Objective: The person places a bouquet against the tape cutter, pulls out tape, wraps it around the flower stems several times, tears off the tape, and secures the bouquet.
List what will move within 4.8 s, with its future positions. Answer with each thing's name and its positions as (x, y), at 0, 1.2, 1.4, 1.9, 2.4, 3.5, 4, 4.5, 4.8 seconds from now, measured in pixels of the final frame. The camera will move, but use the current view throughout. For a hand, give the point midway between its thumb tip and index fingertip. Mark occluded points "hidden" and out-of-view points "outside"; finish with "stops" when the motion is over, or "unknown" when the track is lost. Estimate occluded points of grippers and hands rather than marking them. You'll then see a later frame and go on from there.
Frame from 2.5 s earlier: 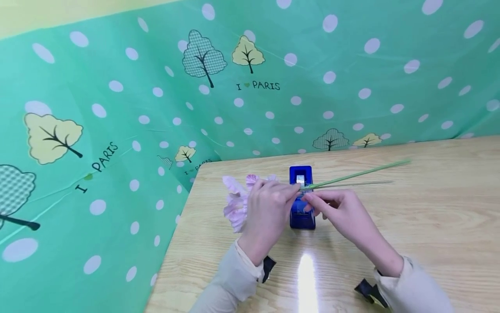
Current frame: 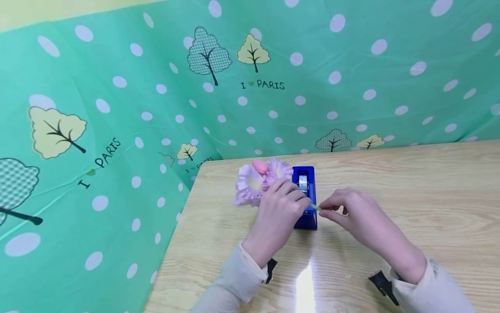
pink flower bouquet: (273, 186) (303, 163) (306, 160) (313, 157) (333, 156) (395, 158) (388, 176) (385, 187) (387, 189)
left hand: (302, 202) (317, 203) (320, 210) (328, 218) (345, 219) (411, 221) (408, 233) (406, 246) (401, 246)
right hand: (318, 213) (320, 198) (319, 197) (318, 196) (335, 197) (399, 195) (397, 210) (394, 219) (394, 224)

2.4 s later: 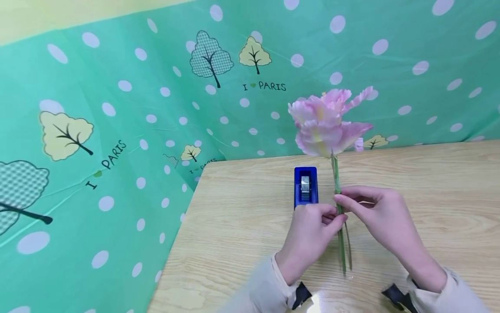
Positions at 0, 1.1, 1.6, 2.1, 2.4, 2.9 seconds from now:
pink flower bouquet: (334, 156) (397, 157) (391, 176) (388, 187) stops
left hand: (346, 219) (413, 221) (411, 233) (409, 246) (404, 246) (404, 245)
right hand: (336, 197) (402, 195) (400, 210) (397, 219) (397, 225) (397, 225)

